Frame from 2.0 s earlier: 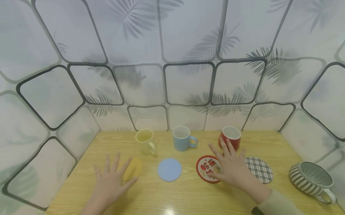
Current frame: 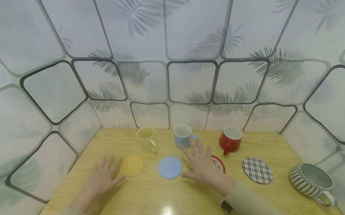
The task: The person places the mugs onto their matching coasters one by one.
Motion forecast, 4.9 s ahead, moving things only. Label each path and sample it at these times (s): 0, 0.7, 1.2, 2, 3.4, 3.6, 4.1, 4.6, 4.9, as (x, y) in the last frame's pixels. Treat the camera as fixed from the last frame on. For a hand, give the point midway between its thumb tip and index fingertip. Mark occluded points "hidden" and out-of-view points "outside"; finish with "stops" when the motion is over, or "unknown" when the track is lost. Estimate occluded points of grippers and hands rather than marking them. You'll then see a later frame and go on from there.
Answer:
right hand: (181, 159) (175, 158) (172, 157) (166, 155) (158, 150) (157, 150) (155, 151) stops

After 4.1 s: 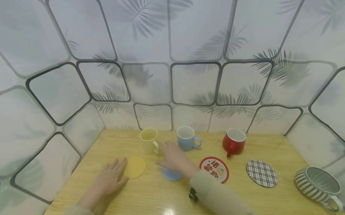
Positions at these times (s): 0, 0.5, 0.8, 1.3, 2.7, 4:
right hand: (157, 152) (156, 153) (156, 152) (155, 149) (155, 151) (151, 155)

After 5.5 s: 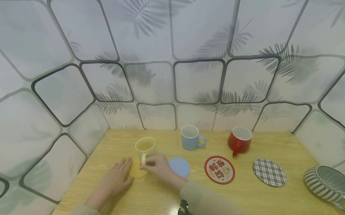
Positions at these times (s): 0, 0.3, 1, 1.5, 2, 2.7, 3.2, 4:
yellow mug: (146, 149) (143, 151) (138, 155) (136, 157) stops
right hand: (140, 167) (137, 168) (133, 173) (129, 176) (128, 177) (126, 176) (126, 177) (130, 175)

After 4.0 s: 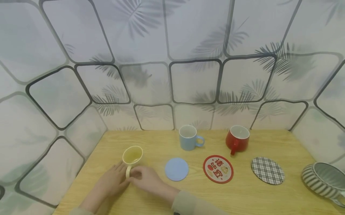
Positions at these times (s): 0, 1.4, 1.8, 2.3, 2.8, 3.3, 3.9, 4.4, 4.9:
left hand: (131, 171) (123, 164) (122, 162) (128, 161) (135, 162) (143, 165) (150, 169) (156, 172) (159, 174)
right hand: (128, 176) (147, 156) (154, 150) (161, 147) (168, 143) (175, 141) (185, 137) (191, 136) (197, 134)

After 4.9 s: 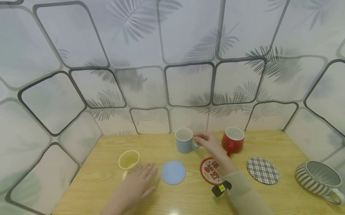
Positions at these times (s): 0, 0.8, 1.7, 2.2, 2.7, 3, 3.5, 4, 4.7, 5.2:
left hand: (156, 177) (158, 177) (164, 172) stops
right hand: (194, 136) (200, 136) (203, 139) (200, 141) (196, 142) (193, 143) stops

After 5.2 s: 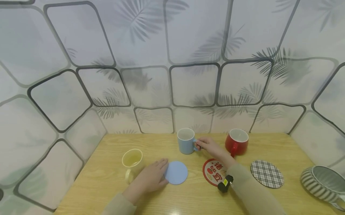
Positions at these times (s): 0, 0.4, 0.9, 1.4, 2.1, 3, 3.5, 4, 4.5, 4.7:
light blue mug: (187, 141) (187, 141) (187, 141) (189, 142) (190, 145) (187, 153) (185, 154) (182, 157) (179, 160) (178, 161)
right hand: (196, 144) (194, 144) (192, 149) (192, 152) (190, 158) (185, 165) (182, 168) (179, 171) (175, 175) (174, 175)

